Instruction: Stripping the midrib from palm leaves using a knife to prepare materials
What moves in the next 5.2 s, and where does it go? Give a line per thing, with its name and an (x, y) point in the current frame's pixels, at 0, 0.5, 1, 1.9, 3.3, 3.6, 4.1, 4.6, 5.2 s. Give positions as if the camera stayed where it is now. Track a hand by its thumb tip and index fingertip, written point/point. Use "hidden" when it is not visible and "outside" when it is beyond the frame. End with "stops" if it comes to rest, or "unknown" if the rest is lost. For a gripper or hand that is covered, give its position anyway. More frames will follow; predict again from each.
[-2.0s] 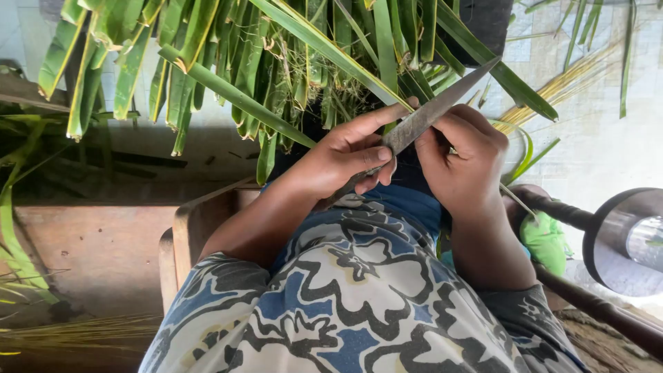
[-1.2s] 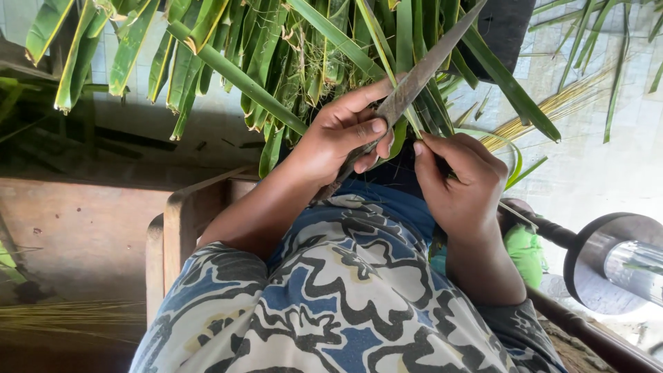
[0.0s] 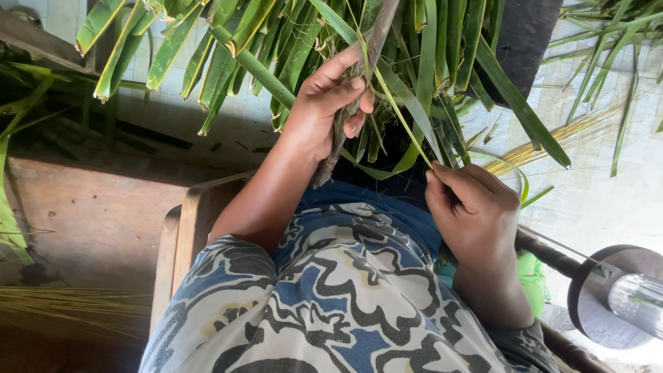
long-bladed knife: (366, 64) (345, 52) (334, 45) (300, 37) (457, 158) (446, 139) (437, 143) (407, 107) (403, 106)
thin palm leaf midrib: (402, 120) (396, 125) (399, 132) (430, 103) (439, 122) (441, 109) (431, 108) (417, 114) (419, 123)
left hand: (361, 86)/(365, 45) (343, 71)/(346, 29) (332, 61)/(333, 21) (305, 50)/(278, 7) (427, 177)/(456, 135) (425, 160)/(444, 119) (419, 162)/(444, 121) (392, 129)/(409, 82) (388, 126)/(405, 83)
right hand: (433, 173)/(434, 165) (434, 186)/(434, 180) (442, 195)/(440, 188) (474, 165)/(468, 156) (467, 154)/(453, 172) (455, 153)/(448, 158) (453, 153)/(449, 142) (439, 159)/(437, 147) (443, 160)/(435, 154)

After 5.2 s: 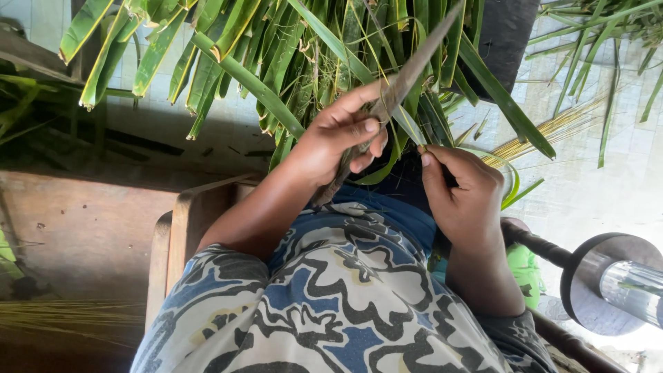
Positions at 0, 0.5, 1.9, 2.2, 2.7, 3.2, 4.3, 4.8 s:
long-bladed knife: (388, 103) (340, 63) (376, 102) (361, 93) (382, 116) (357, 99) (371, 115) (321, 81)
thin palm leaf midrib: (404, 118) (387, 122) (405, 129) (399, 118) (414, 125) (407, 119) (405, 117) (395, 103)
left hand: (374, 123)/(389, 79) (336, 91)/(338, 44) (367, 117)/(377, 76) (354, 104)/(363, 64) (369, 137)/(392, 94) (348, 122)/(358, 70) (359, 128)/(376, 84) (317, 94)/(324, 40)
right hand: (429, 154)/(422, 148) (425, 159)/(421, 153) (431, 155)/(428, 157) (430, 156)/(427, 159) (439, 153)/(436, 150) (439, 153)/(440, 146) (429, 137)/(431, 138) (426, 137)/(427, 137)

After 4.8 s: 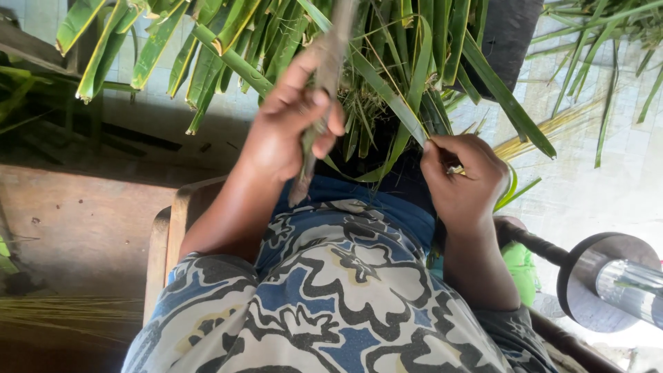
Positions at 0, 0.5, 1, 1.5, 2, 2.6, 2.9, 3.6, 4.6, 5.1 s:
long-bladed knife: (327, 79) (385, 117) (403, 131) (308, 69) (400, 129) (389, 117) (406, 134) (364, 97) (422, 150) (417, 145)
thin palm leaf midrib: (402, 102) (415, 120) (400, 98) (392, 103) (398, 100) (408, 115) (405, 107) (412, 100) (425, 118) (420, 113)
left hand: (324, 92)/(331, 37) (375, 130)/(391, 86) (388, 148)/(407, 102) (312, 83)/(299, 23) (385, 148)/(406, 106) (380, 135)/(391, 81) (396, 148)/(413, 104) (360, 117)/(370, 72) (408, 164)/(427, 126) (405, 158)/(420, 121)
right hand: (432, 137)/(434, 137) (428, 143)/(434, 136) (431, 139)/(425, 136) (428, 141)/(419, 138) (426, 141)/(420, 135) (423, 144)/(420, 137) (430, 137)/(427, 128) (436, 131)/(436, 120) (444, 133)/(444, 144) (446, 134)/(439, 140)

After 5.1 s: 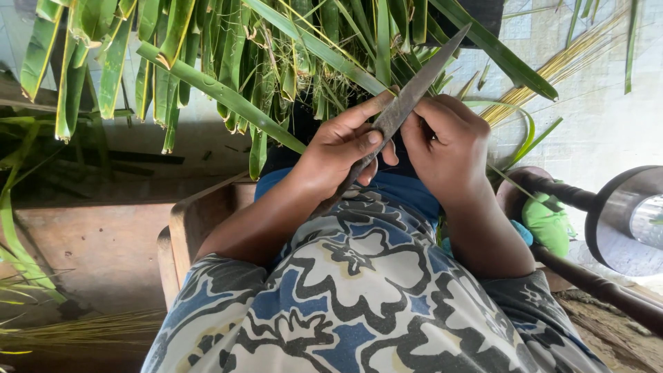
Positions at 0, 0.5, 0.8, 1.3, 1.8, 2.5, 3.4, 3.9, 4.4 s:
long-bladed knife: (390, 120) (335, 78) (382, 121) (355, 100) (359, 104) (350, 89) (304, 71) (321, 84) (282, 68)
thin palm leaf midrib: (381, 86) (376, 90) (368, 92) (379, 99) (383, 95) (376, 91) (370, 88) (383, 75) (368, 83)
left hand: (378, 137)/(388, 93) (331, 101)/(321, 52) (367, 138)/(383, 95) (340, 120)/(352, 76) (347, 124)/(360, 81) (341, 101)/(349, 62) (303, 87)/(300, 40) (320, 107)/(310, 47) (312, 87)/(293, 58)
right hand: (413, 104)/(407, 111) (400, 115)/(399, 106) (398, 112)/(395, 107) (397, 112)/(397, 100) (401, 110)/(404, 100) (400, 113)/(400, 103) (402, 114)/(403, 107) (411, 108)/(411, 98) (399, 113)/(399, 105)

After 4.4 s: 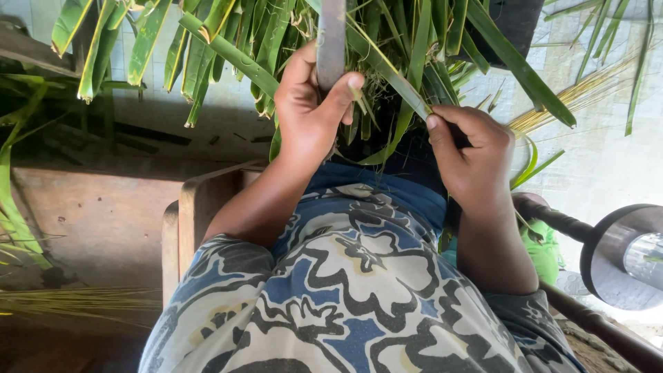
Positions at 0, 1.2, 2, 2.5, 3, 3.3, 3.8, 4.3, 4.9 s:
long-bladed knife: (330, 57) (405, 106) (425, 125) (428, 132) (410, 98) (411, 109) (381, 86) (416, 129) (426, 134)
thin palm leaf midrib: (406, 85) (409, 72) (421, 93) (424, 100) (422, 105) (406, 86) (412, 100) (416, 99) (423, 102)
left hand: (357, 79)/(342, 48) (390, 120)/(403, 96) (412, 137)/(434, 95) (414, 140)/(438, 100) (396, 114)/(409, 80) (396, 125)/(413, 89) (372, 94)/(385, 57) (402, 142)/(421, 100) (407, 148)/(430, 109)
right hand: (432, 117)/(433, 109) (440, 113)/(438, 107) (442, 109)/(444, 107) (450, 112)/(443, 129) (433, 122)/(432, 118) (434, 124)/(436, 114) (428, 124)/(430, 115) (434, 120)/(428, 116) (446, 119)/(434, 145)

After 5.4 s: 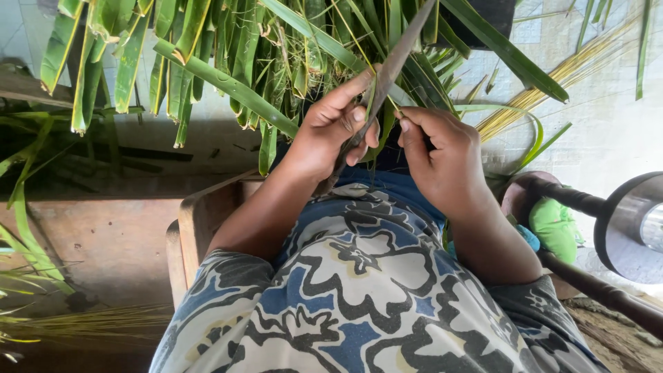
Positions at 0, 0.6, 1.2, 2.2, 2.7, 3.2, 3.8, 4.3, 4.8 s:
long-bladed knife: (377, 95) (342, 80) (354, 88) (333, 76) (363, 94) (312, 64) (320, 64) (282, 57) (400, 112)
thin palm leaf midrib: (392, 102) (376, 94) (380, 96) (376, 97) (383, 101) (397, 92) (418, 97) (460, 66) (464, 57)
left hand: (364, 114)/(375, 70) (338, 102)/(346, 66) (347, 107)/(351, 59) (331, 99)/(327, 47) (354, 122)/(358, 76) (313, 78)/(314, 43) (321, 82)/(321, 48) (282, 65)/(274, 35) (392, 130)/(402, 93)
right hand: (404, 123)/(396, 111) (401, 127)/(396, 114) (406, 118)/(400, 114) (403, 127)/(396, 122) (406, 124)/(404, 119) (440, 122)/(433, 121) (487, 131)/(486, 125) (530, 117)/(529, 111) (472, 99)/(462, 89)

